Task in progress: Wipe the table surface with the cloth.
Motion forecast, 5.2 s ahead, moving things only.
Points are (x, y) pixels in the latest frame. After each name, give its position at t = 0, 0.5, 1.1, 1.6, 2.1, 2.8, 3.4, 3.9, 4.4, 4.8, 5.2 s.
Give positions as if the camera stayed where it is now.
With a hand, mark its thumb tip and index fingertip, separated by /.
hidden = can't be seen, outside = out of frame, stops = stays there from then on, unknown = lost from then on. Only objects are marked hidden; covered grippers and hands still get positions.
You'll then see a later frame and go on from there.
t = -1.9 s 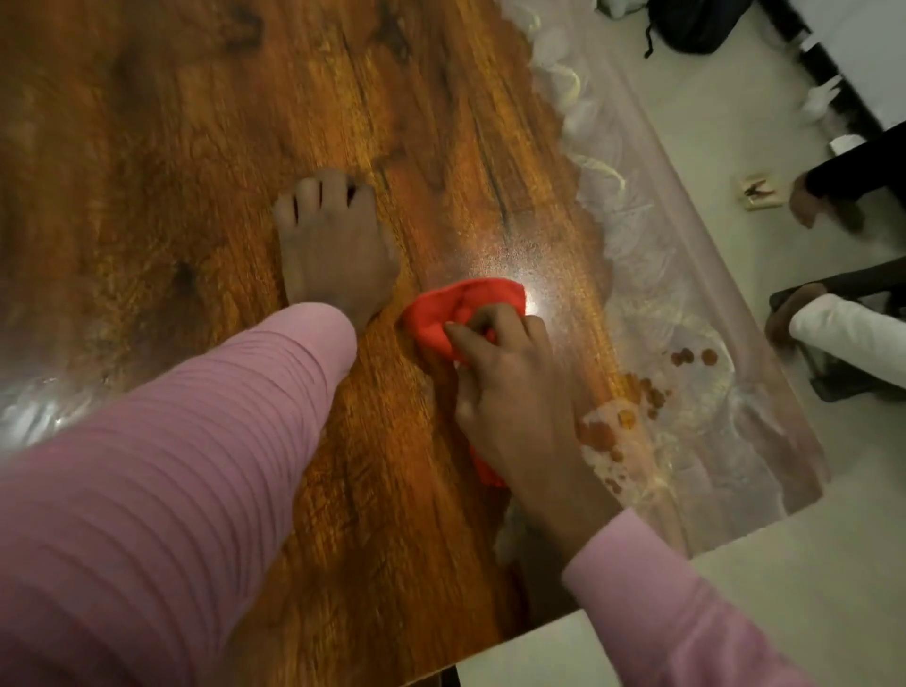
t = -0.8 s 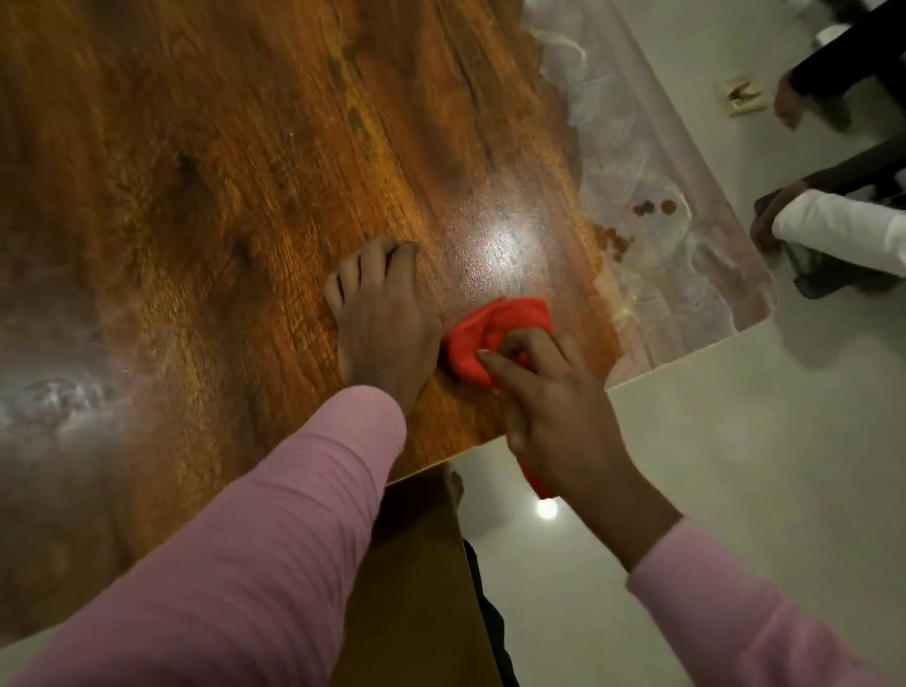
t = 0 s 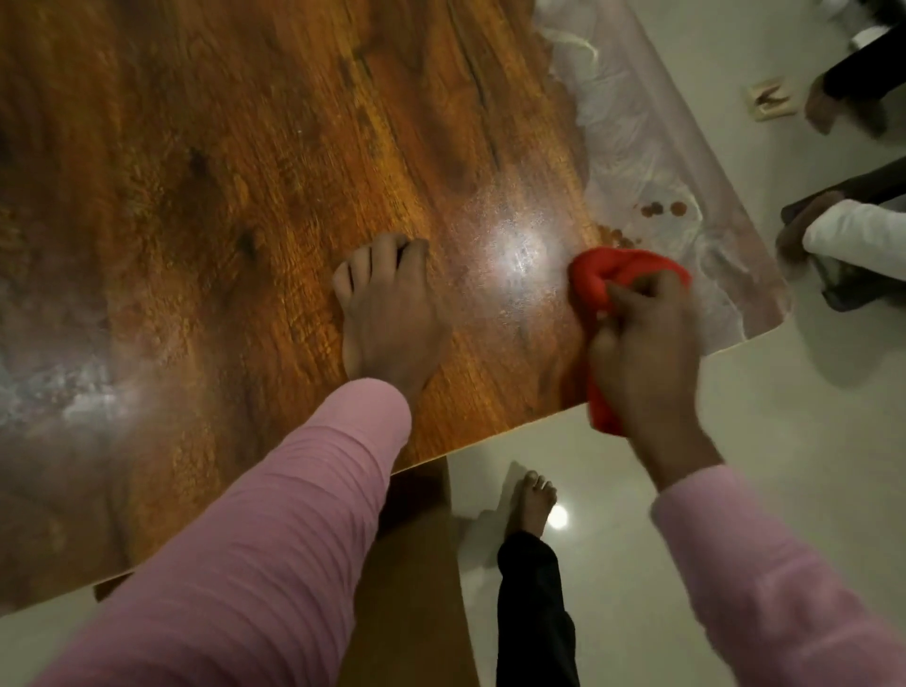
red cloth: (612, 280) (657, 235) (639, 252) (618, 243) (592, 206) (629, 107) (605, 53) (574, 3) outside outside outside
left hand: (420, 281)/(418, 247) (499, 250)/(482, 220) (507, 251)/(484, 223) (506, 252)/(482, 224) (506, 256)/(482, 226) (466, 121)/(449, 100) (468, 123)/(448, 110) (468, 126)/(445, 107) (446, 53)/(431, 61) outside outside
right hand: (600, 313)/(591, 284) (648, 280)/(628, 253) (649, 308)/(624, 271) (633, 298)/(612, 260) (604, 256)/(584, 225) (629, 153)/(614, 133) (605, 86)/(595, 78) (571, 38)/(563, 34) (552, 2)/outside outside outside

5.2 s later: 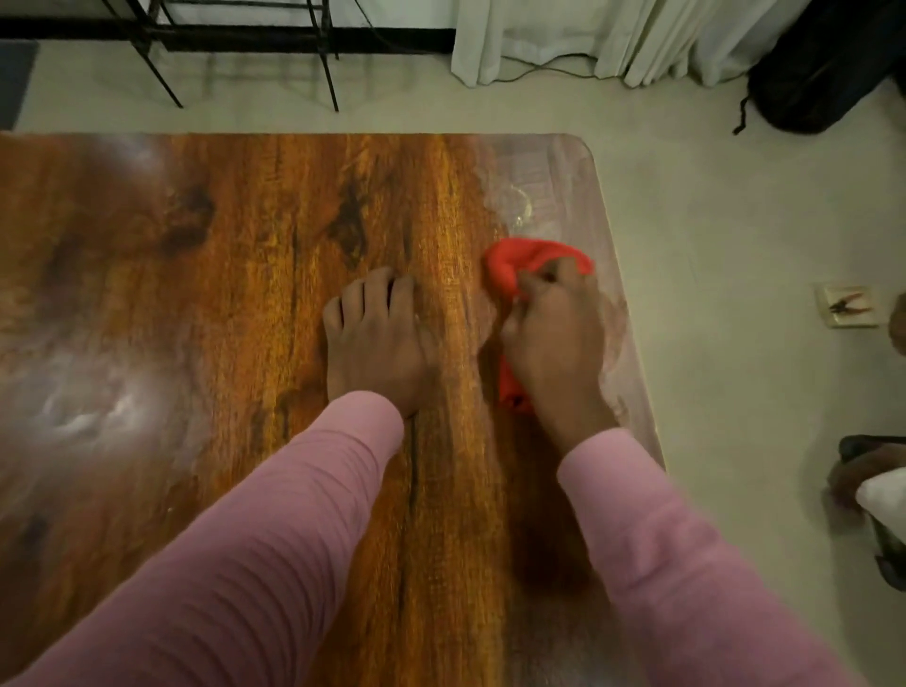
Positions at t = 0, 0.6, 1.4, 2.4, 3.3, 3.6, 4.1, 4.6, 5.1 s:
red cloth: (524, 263) (548, 192) (482, 118) (578, 136) (600, 186) (522, 215) (547, 257) (575, 323) (616, 371)
left hand: (414, 320)/(404, 286) (387, 246)/(377, 236) (397, 240)/(388, 218) (404, 246)/(403, 214) (484, 275)/(474, 245) (487, 267)/(476, 247) (488, 280)/(470, 254) (487, 385)/(481, 343) (489, 389)/(481, 347)
right hand: (517, 305)/(510, 287) (547, 222)/(540, 215) (478, 139)/(487, 136) (583, 162)/(587, 152) (606, 215)/(595, 207) (533, 248)/(518, 233) (561, 293)/(542, 274) (590, 361)/(573, 335) (624, 413)/(608, 382)

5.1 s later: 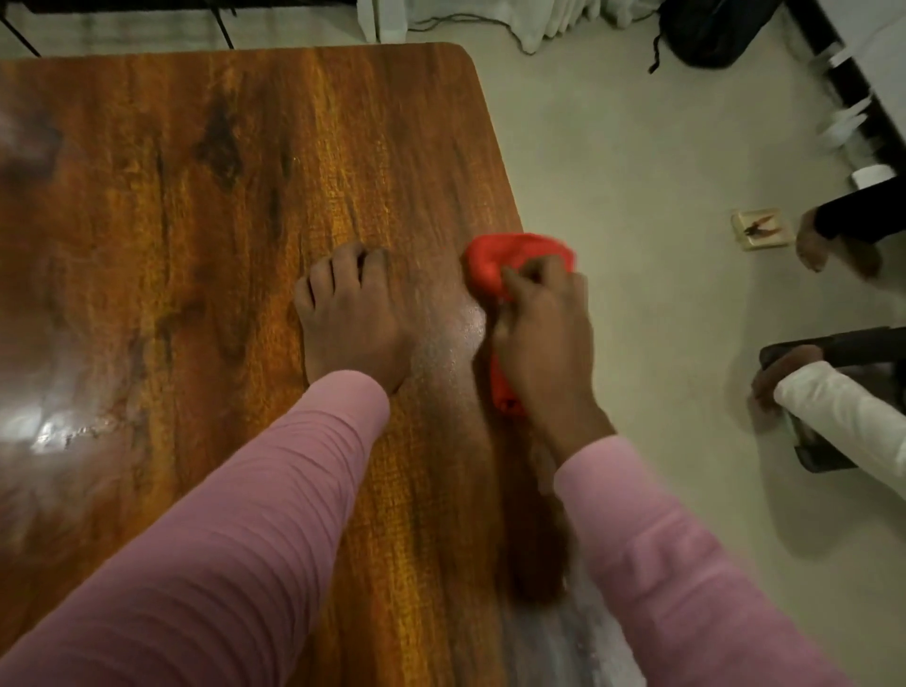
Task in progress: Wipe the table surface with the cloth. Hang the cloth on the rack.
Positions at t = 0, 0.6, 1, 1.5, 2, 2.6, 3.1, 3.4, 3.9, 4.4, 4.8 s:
red cloth: (503, 262) (547, 306) (559, 386) (599, 459) (590, 509) (595, 622) (607, 678) (632, 615) (593, 599) outside (628, 653)
left hand: (383, 295)/(373, 258) (390, 351)/(387, 308) (403, 493)/(398, 436) (404, 496)/(399, 442) (409, 525)/(406, 465) (426, 603)/(419, 540) (430, 611)/(422, 544) (426, 605)/(419, 545) (430, 613)/(422, 545) (432, 628)/(426, 558) (456, 635)/(461, 568)
right hand: (512, 300)/(499, 276) (545, 352)/(534, 330) (562, 432)/(549, 403) (605, 507)/(588, 479) (598, 564)/(582, 522) outside/(574, 634) outside (634, 667)/(621, 616) (600, 662)/(589, 606) (511, 679)/(500, 631) (669, 592)/(636, 564)

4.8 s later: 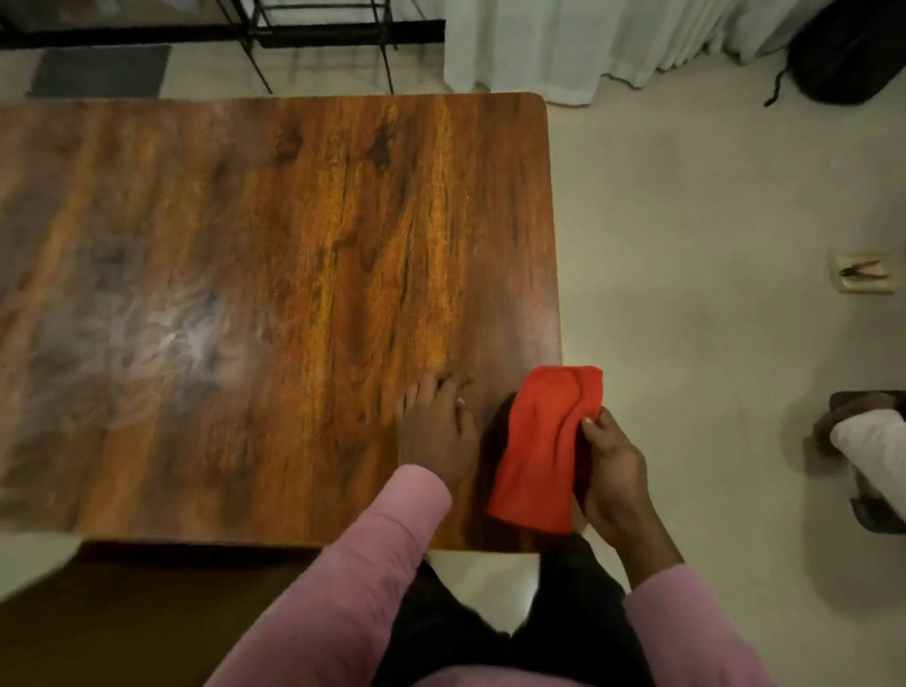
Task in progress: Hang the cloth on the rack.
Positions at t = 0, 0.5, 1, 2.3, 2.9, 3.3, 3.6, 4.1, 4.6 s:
red cloth: (545, 448) (703, 334) (701, 184) outside outside outside outside outside outside
left hand: (453, 406)/(463, 382) (614, 346)/(598, 311) (612, 203)/(584, 171) outside outside outside outside outside outside
right hand: (577, 421)/(561, 403) (716, 297)/(696, 281) (718, 146)/(696, 137) outside outside outside outside outside outside

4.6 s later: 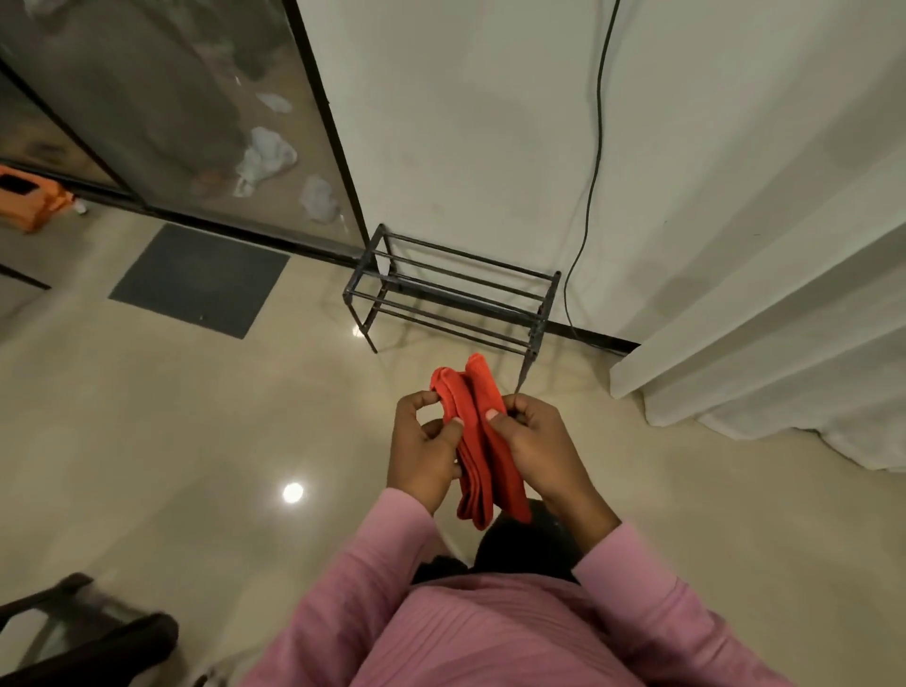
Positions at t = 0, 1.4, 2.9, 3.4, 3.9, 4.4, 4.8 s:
red cloth: (478, 439) (439, 308) (443, 232) (451, 243) (447, 258) (440, 292) (432, 322)
left hand: (458, 421)/(445, 399) (431, 282)/(441, 230) (343, 201)/(348, 206) (355, 211)/(361, 214) (360, 229)/(366, 230) (349, 282)/(358, 278) (343, 323)/(352, 318)
right hand: (489, 408)/(478, 412) (441, 260)/(429, 257) (549, 228)/(544, 232) (544, 247)/(537, 248) (534, 262)/(527, 263) (520, 308)/(512, 305) (509, 348)/(502, 344)

